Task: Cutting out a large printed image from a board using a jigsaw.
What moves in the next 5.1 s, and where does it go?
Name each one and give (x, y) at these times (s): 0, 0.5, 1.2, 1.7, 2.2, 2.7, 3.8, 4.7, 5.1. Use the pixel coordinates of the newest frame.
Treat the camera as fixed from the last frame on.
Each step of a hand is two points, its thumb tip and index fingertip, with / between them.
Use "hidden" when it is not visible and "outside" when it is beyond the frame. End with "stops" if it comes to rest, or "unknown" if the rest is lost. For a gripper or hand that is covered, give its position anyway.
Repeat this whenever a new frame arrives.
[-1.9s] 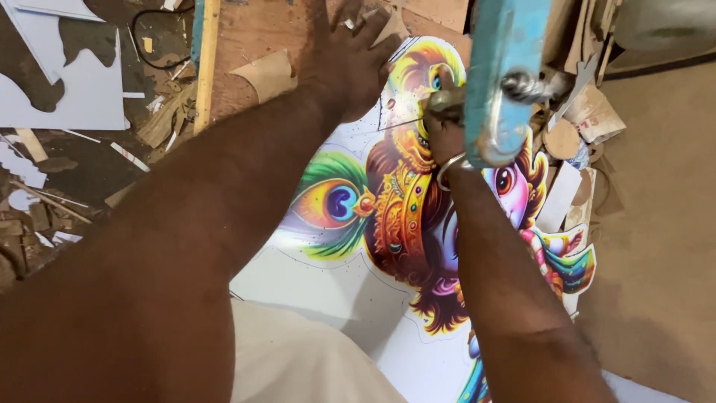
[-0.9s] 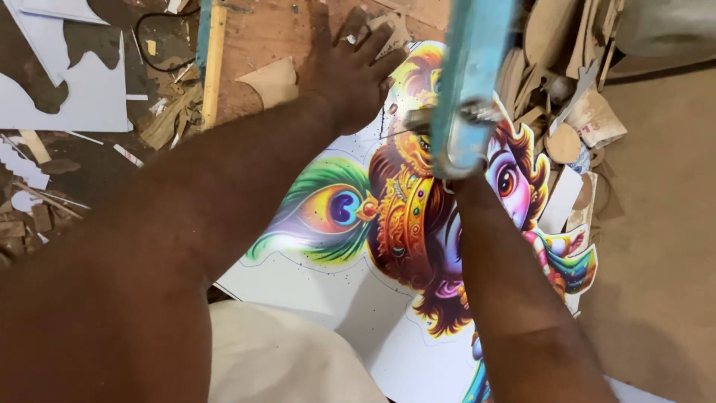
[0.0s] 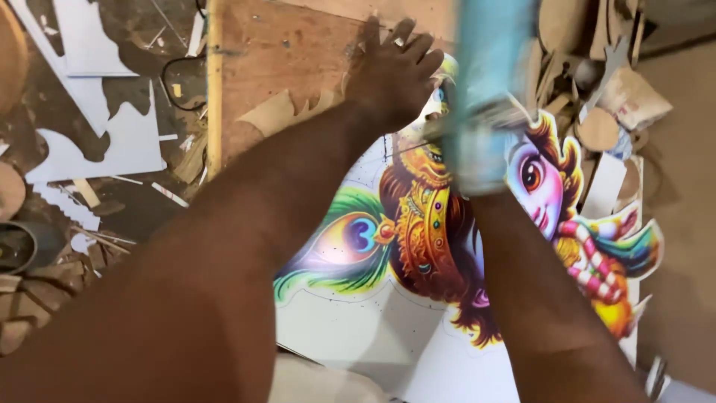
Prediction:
white board with colorful Krishna print: (479, 280) (483, 270) (527, 225) (567, 139) (559, 137) (553, 144) (572, 169) (600, 187) (599, 189)
left hand: (432, 77)/(436, 49) (435, 94)/(434, 60) (442, 99)/(437, 55) (449, 97)/(439, 47) (440, 96)/(431, 43) (441, 94)/(438, 47) (465, 97)/(476, 54) (466, 105)/(494, 67) (484, 100)/(515, 55)
right hand: (432, 142)/(448, 112) (447, 377)/(448, 366) (527, 322)/(517, 308) (557, 233)/(554, 250) (530, 243)/(553, 245) (524, 249)/(541, 251) (511, 262)/(529, 267) (517, 269)/(540, 278) (509, 266)/(533, 277)

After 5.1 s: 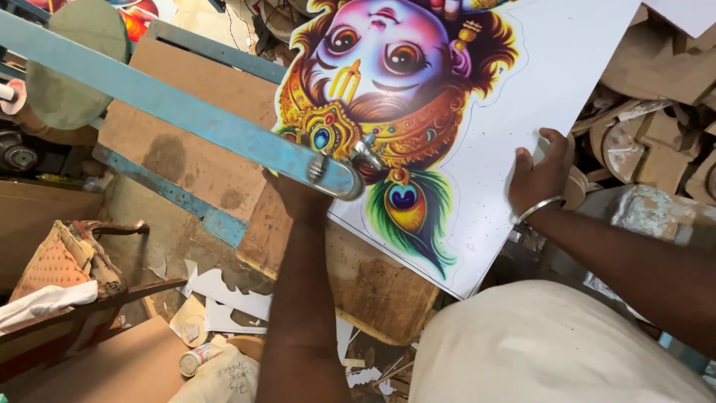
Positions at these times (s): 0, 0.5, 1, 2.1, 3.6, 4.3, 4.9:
white board with colorful Krishna print: (450, 56) (454, 56) (467, 62) (474, 60) (495, 90) (490, 79) (438, 35)
left hand: (332, 159)/(302, 135) (331, 154)/(303, 135) (333, 150)/(306, 129) (318, 141)/(294, 115) (320, 118)/(298, 96) (325, 135)/(300, 106) (331, 149)/(308, 131)
right hand: (522, 152)/(545, 131) (517, 160)/(541, 140) (519, 174)/(538, 157) (543, 154)/(537, 161) (531, 211)/(531, 218) (544, 194)/(545, 205) (543, 92)/(531, 100)

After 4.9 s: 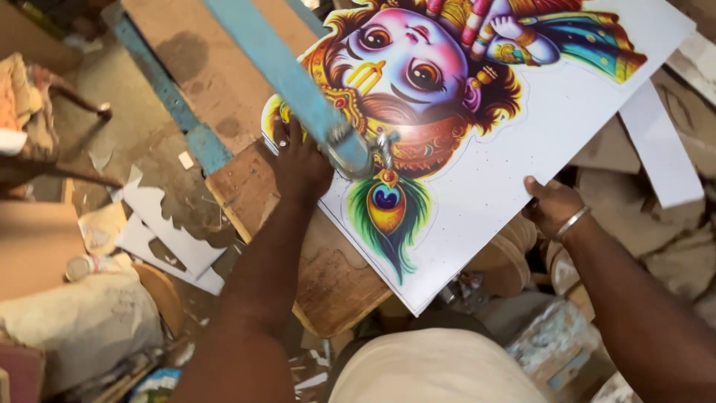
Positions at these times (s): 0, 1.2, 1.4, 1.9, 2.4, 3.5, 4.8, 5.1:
white board with colorful Krishna print: (465, 86) outside outside outside (343, 0) (303, 10) (347, 68) (349, 68)
left hand: (326, 143)/(311, 116) (334, 124)/(310, 101) (329, 122)/(306, 95) (334, 125)/(309, 105) (361, 135)/(336, 114) (353, 139)/(322, 125) (347, 145)/(316, 131) (348, 146)/(318, 131)
right hand: (528, 175)/(515, 177) outside outside outside (479, 85)/(487, 59) (443, 41)/(436, 27) (442, 46)/(439, 34) (448, 48)/(446, 39)

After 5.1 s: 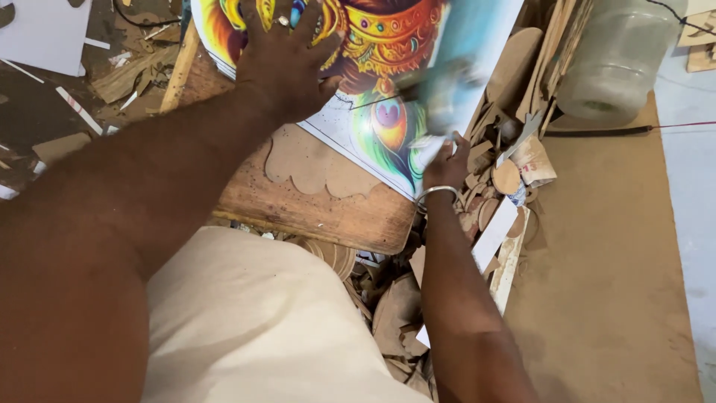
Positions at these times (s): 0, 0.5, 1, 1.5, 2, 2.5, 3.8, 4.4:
white board with colorful Krishna print: (414, 45) (414, 45) (409, 48) (418, 44) (434, 36) (436, 32) (474, 39) (478, 42)
left hand: (336, 81)/(337, 31) (336, 80)/(339, 29) (337, 78)/(341, 32) (338, 76)/(344, 32) (338, 75)/(345, 33) (341, 77)/(348, 36) (349, 77)/(359, 41) (352, 76)/(364, 36)
right hand: (450, 141)/(456, 134) (448, 145)/(455, 145) (446, 154)/(453, 150) (444, 159)/(451, 156) (439, 167)/(447, 167) (439, 172)/(447, 171) (409, 180)/(430, 172) (393, 185)/(429, 174)

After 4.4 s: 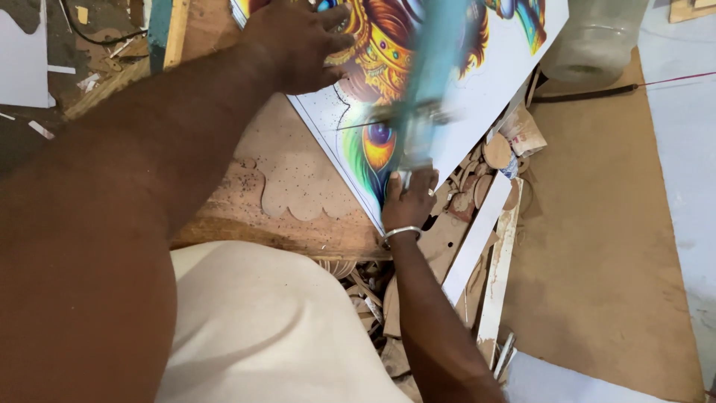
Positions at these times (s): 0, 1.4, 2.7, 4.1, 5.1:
white board with colorful Krishna print: (465, 22) (467, 56) (487, 67) (488, 84) (491, 91)
left hand: (343, 73)/(350, 31) (357, 69)/(367, 34) (385, 69)/(385, 14) (385, 83)/(386, 32) (390, 82)/(395, 31)
right hand: (395, 175)/(428, 160) (374, 177)/(400, 158) (378, 176)/(400, 160) (379, 175)/(398, 157) (377, 174)/(392, 162)

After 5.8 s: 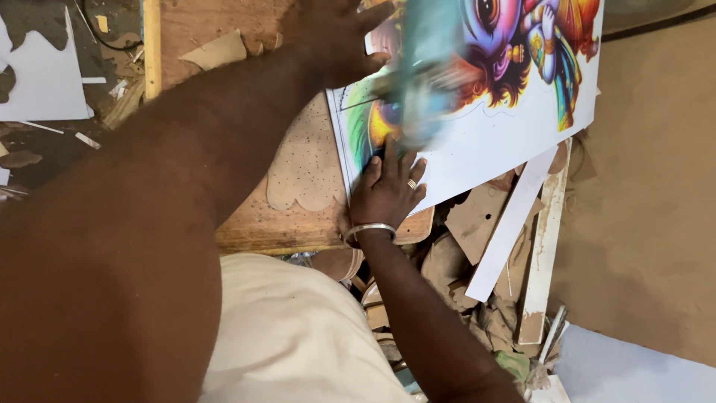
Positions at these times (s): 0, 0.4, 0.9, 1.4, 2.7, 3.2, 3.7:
white board with colorful Krishna print: (497, 56) (496, 59) (499, 65) (497, 72) (499, 81) (497, 87) (495, 96)
left hand: (384, 60)/(383, 3) (384, 57)/(383, 3) (386, 59)/(383, 12) (393, 61)/(394, 6) (391, 61)/(387, 7) (396, 62)/(389, 19) (404, 64)/(394, 24)
right hand: (376, 161)/(391, 137) (376, 161)/(390, 137) (374, 161)/(390, 136) (372, 158)/(384, 138) (356, 172)/(367, 143) (351, 171)/(364, 140) (348, 169)/(364, 139)

